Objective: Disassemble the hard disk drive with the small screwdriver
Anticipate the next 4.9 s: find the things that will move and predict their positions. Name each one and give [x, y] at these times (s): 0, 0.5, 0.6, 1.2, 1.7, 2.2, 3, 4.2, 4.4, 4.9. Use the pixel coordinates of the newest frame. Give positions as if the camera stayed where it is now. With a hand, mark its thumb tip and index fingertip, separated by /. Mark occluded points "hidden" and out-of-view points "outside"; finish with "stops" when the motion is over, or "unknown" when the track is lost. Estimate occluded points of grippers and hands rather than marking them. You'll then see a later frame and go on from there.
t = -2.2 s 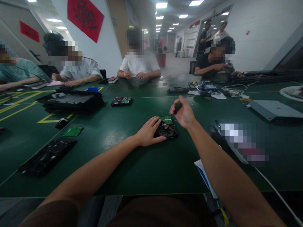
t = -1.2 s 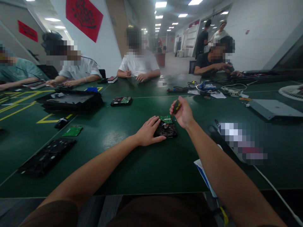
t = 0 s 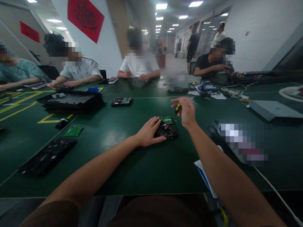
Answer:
small black and yellow screwdriver: [178, 108] [174, 107] [173, 108] [174, 108] [174, 108] [177, 106] [176, 104] stops
right hand: [180, 97]/[176, 102] [176, 98]/[174, 101] [175, 99]/[175, 102] [177, 97]/[172, 104] [175, 98]/[171, 103] [177, 99]/[175, 98] [173, 105]/[173, 96] stops

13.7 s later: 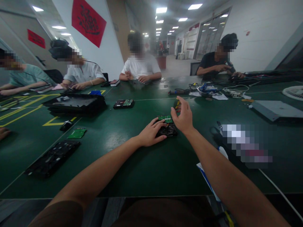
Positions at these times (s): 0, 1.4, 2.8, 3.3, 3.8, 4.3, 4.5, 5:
small black and yellow screwdriver: [177, 105] [175, 104] [176, 105] [177, 105] [176, 105] [175, 105] [176, 105] [186, 105]
right hand: [174, 108]/[177, 96] [174, 108]/[176, 96] [174, 108]/[178, 95] [174, 108]/[178, 96] [174, 108]/[177, 97] [174, 109]/[177, 96] [174, 109]/[179, 95] [183, 106]/[184, 96]

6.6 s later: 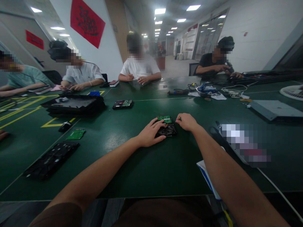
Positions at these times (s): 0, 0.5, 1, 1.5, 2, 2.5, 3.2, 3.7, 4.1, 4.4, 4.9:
left hand: [165, 138]/[166, 126] [165, 138]/[166, 126] [165, 138]/[166, 126] [160, 135]/[162, 125] [173, 132]/[163, 118] [165, 131]/[162, 119] [163, 133]/[166, 121] stops
right hand: [177, 121]/[177, 121] [179, 119]/[179, 119] [180, 119]/[178, 118] [180, 116]/[181, 117] [182, 119]/[180, 118] [179, 120]/[179, 121] [176, 120]/[175, 119] [174, 121]/[172, 120] stops

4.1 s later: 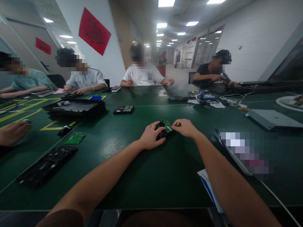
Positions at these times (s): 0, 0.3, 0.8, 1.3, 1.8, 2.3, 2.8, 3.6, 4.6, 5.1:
small black and yellow screwdriver: [178, 125] [177, 126] [177, 126] [178, 125] [177, 126] [180, 119] [180, 114] [177, 113] stops
right hand: [174, 126]/[173, 128] [173, 128]/[173, 129] [173, 127]/[174, 128] [174, 127]/[174, 128] [173, 128]/[173, 128] [178, 120]/[176, 117] [177, 114]/[178, 107] [174, 116]/[178, 103] [173, 117]/[175, 103] [173, 116]/[174, 104]

